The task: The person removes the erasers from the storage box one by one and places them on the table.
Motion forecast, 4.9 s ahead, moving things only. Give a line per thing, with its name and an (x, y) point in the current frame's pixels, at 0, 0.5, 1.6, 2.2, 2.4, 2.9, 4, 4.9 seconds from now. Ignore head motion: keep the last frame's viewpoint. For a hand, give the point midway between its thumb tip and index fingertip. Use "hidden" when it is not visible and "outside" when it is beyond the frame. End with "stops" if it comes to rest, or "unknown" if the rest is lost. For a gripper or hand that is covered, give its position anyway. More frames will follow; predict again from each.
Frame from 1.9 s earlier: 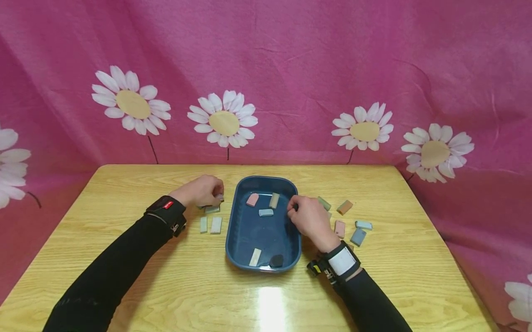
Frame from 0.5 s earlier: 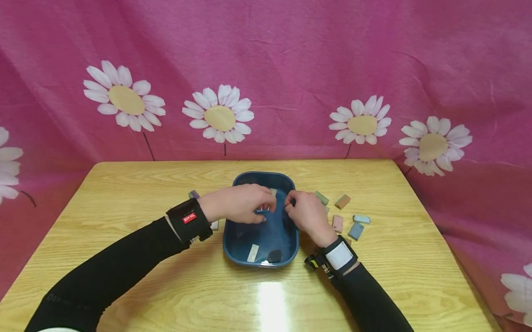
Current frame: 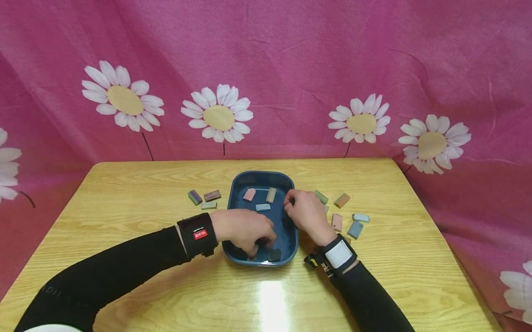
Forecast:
left hand: (263, 246) (259, 250) (229, 203) (191, 210) (186, 217) (191, 216) (258, 192) (257, 202)

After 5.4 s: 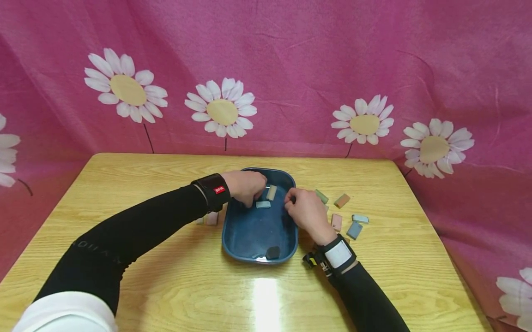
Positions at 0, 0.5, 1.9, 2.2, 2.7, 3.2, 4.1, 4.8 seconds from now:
left hand: (256, 199) (245, 174) (215, 178) (235, 170) (271, 194) (271, 207) (264, 214) (256, 201)

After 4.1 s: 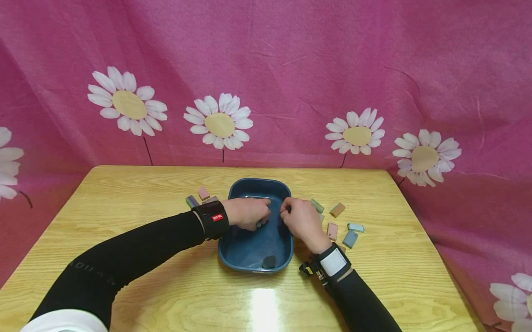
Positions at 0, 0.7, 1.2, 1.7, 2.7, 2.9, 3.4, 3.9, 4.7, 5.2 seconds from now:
light blue eraser: hidden (251, 210) (208, 180) hidden hidden (170, 196) stops
tan eraser: (265, 195) (265, 195) (265, 195) (265, 195) (265, 195) (265, 195) (254, 214) (242, 204) (227, 191) (222, 196)
left hand: (262, 223) (254, 210) (214, 183) (185, 193) (248, 194) (258, 205) (264, 218) (262, 220) (239, 193) (235, 195)

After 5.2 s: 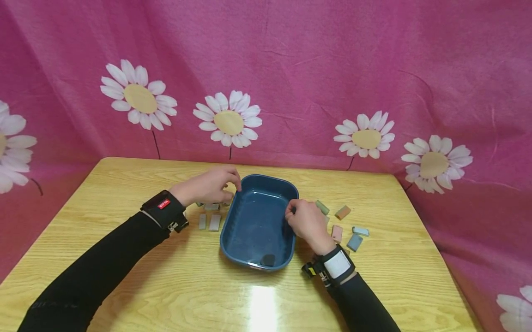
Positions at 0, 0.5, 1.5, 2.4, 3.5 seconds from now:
black eraser: (268, 260) (268, 260) (268, 258) (209, 221) hidden
left hand: (242, 193) (271, 234) (269, 258) (219, 224) unknown

